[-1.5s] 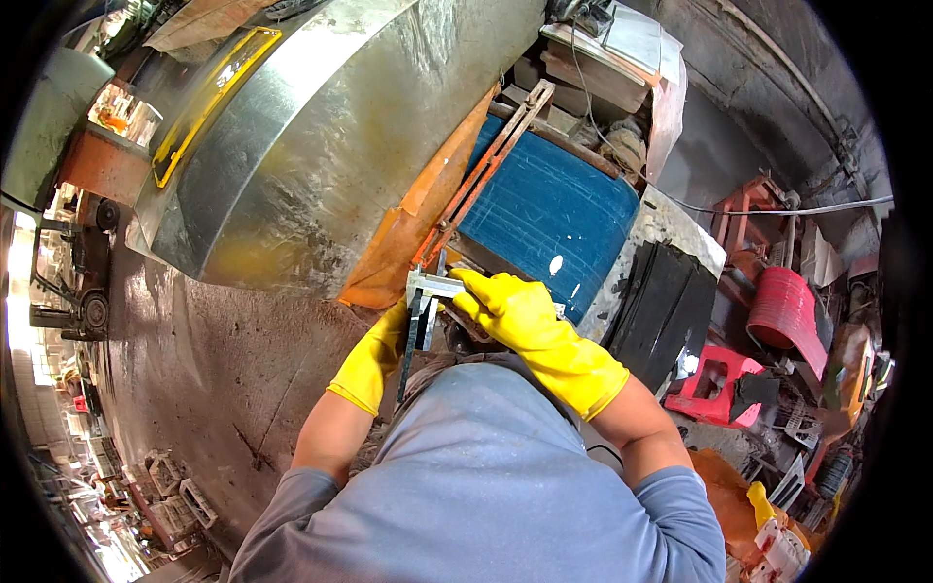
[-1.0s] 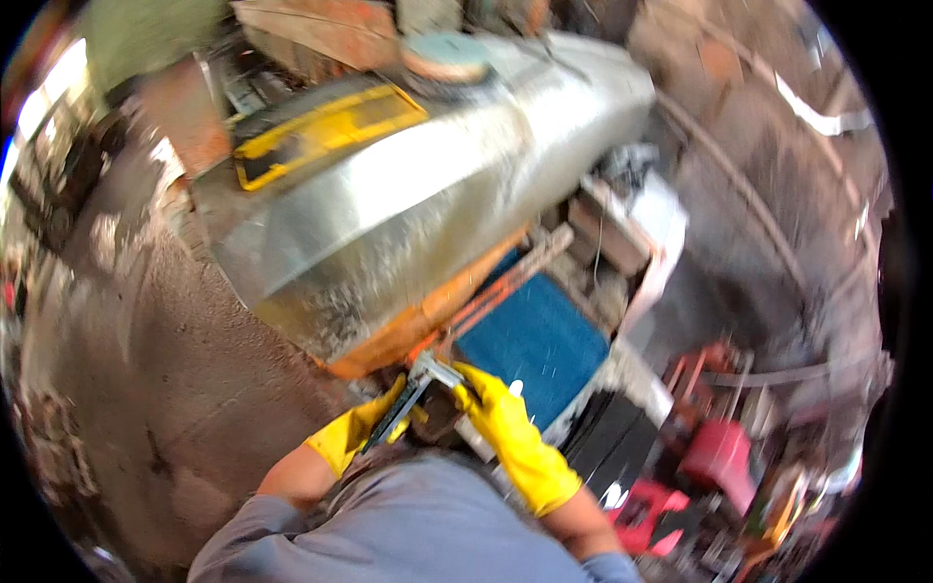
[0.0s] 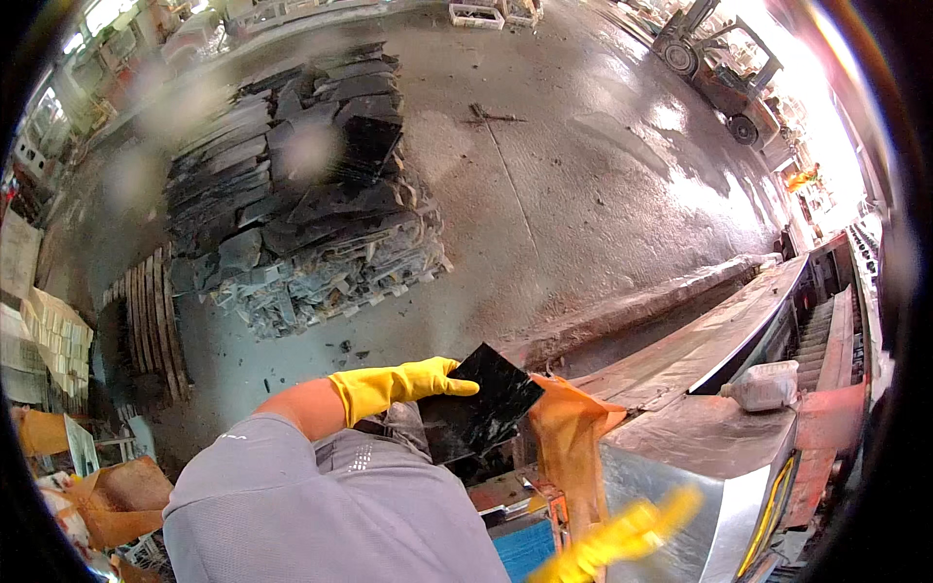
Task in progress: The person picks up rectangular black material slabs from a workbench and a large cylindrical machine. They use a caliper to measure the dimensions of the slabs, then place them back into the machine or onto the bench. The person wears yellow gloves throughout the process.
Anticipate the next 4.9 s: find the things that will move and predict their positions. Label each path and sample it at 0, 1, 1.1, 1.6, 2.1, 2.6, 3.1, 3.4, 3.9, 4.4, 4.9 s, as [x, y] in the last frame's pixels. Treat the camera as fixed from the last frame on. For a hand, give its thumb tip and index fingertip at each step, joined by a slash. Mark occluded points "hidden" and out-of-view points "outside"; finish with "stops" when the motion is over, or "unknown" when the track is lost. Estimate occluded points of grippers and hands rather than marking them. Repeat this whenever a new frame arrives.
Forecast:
glossy black stone slab: [478, 402] [386, 135] [372, 129] [365, 138] [363, 138] [363, 138] [363, 138] hidden hidden hidden hidden
left hand: [477, 391]/[476, 387] [366, 148]/[364, 121] [359, 135]/[358, 113] [352, 143]/[351, 122] [346, 130]/[331, 113] [343, 138]/[341, 132] [334, 130]/[319, 124] [408, 89]/[395, 71] [614, 183]/[613, 173] [739, 300]/[751, 305] [745, 328]/[749, 333]
right hand: [640, 482]/[656, 473] [397, 142]/[418, 118] [387, 129]/[407, 107] [379, 144]/[390, 126] [398, 132]/[411, 151] [366, 152]/[394, 149] [407, 166]/[420, 162] [606, 262]/[615, 270] [717, 372]/[724, 387] [706, 387]/[706, 406] [609, 492]/[590, 520]

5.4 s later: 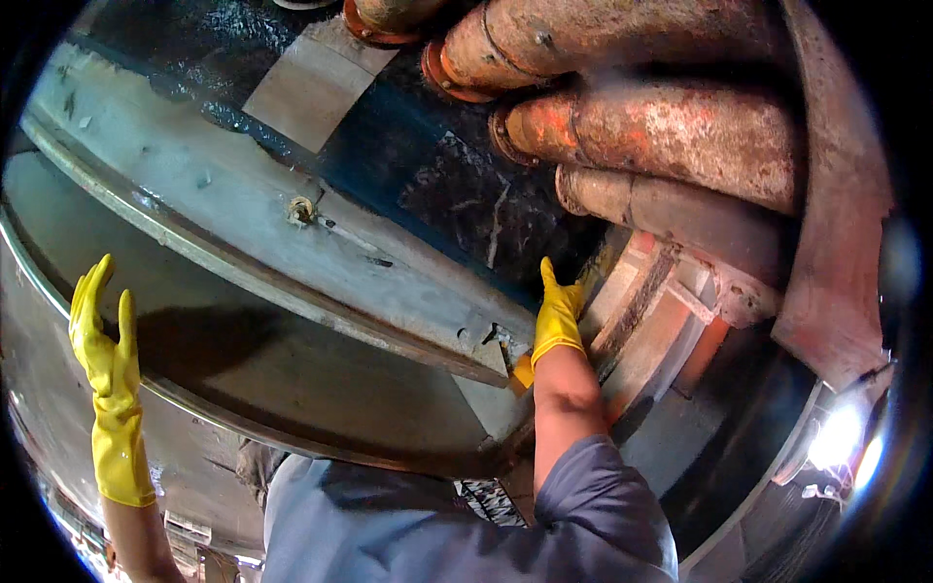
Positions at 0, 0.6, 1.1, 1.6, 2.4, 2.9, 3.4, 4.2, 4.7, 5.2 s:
gray speckled stone slab: [448, 192] [448, 192] [448, 192] [462, 171] [239, 394] [211, 452] [209, 442] [412, 530] [487, 484] [537, 444]
dark green-black veined slabs: [522, 233] [522, 233] [526, 234] [522, 233] [307, 296] [159, 495] [229, 450] [442, 554] [507, 499] [556, 458]
left hand: [117, 297]/[104, 264] [120, 294]/[105, 262] [432, 213]/[408, 156] [459, 198]/[438, 199] [235, 444]/[244, 405] [205, 471]/[199, 443] [201, 438]/[209, 412] [397, 528]/[420, 505] [487, 488]/[491, 482] [535, 442]/[535, 448]
right hand: [543, 262]/[585, 268] [569, 278]/[571, 295] [526, 241]/[541, 258] [531, 238]/[545, 253] [410, 302]/[408, 245] [198, 474]/[189, 429] [231, 478]/[237, 449] [435, 552]/[444, 544] [510, 545]/[524, 531] [545, 499]/[549, 489]

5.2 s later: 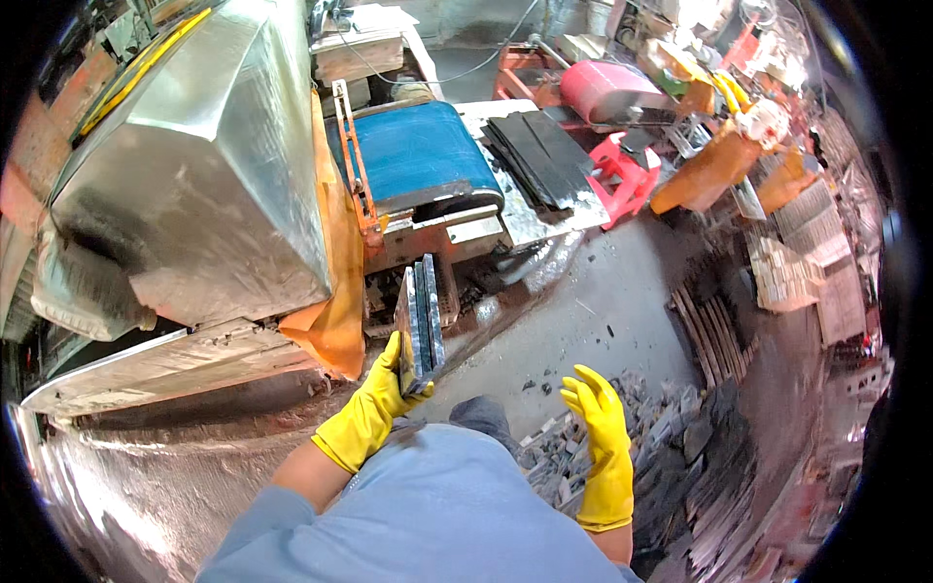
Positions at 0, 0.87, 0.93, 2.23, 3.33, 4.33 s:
metal caliper: hidden hidden hidden outside [438, 129] [445, 146]
gray speckled stone slab: [411, 332] [438, 256] [429, 256] [367, 219] [430, 207] [425, 221]
dark green-black veined slabs: [430, 316] [448, 233] [440, 231] [373, 199] [437, 197] [431, 212]
left hand: [390, 331]/[417, 339] [414, 271]/[440, 255] [414, 270]/[440, 252] [358, 223]/[377, 208] [418, 209]/[431, 193] [418, 226]/[437, 209]
right hand: [579, 386]/[576, 369] [531, 118]/[512, 102] [517, 101]/[496, 85] outside [469, 126]/[434, 112] [469, 143]/[438, 131]

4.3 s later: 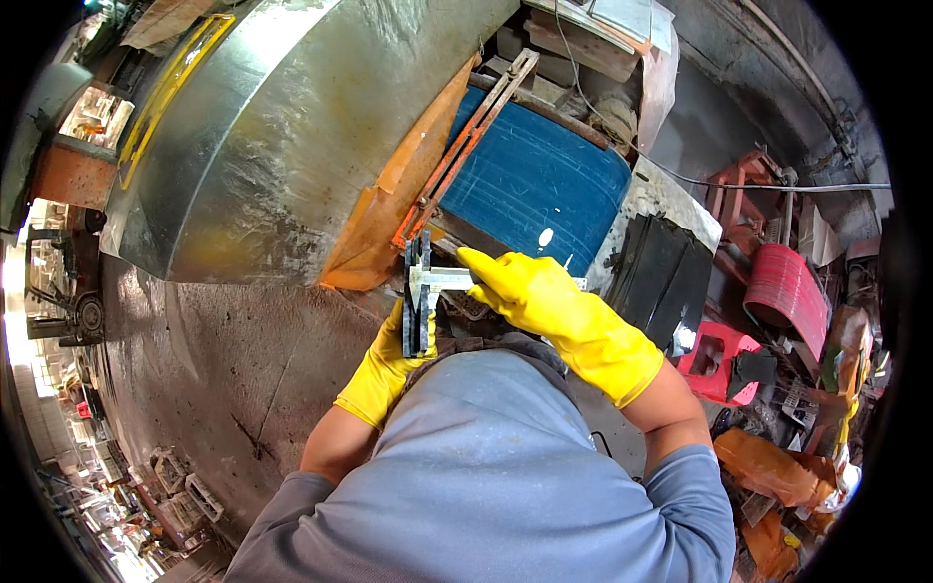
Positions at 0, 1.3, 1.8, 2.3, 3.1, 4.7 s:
metal caliper: [449, 280] [458, 288] [471, 280] [467, 258] [463, 258] [500, 231]
dark green-black veined slabs: [423, 297] [429, 296] [438, 294] [435, 288] [436, 298] [439, 285]
right hand: [478, 295]/[465, 255] [487, 303]/[475, 266] [502, 296]/[487, 262] [500, 273]/[485, 235] [493, 274]/[481, 236] [488, 274]/[487, 240]

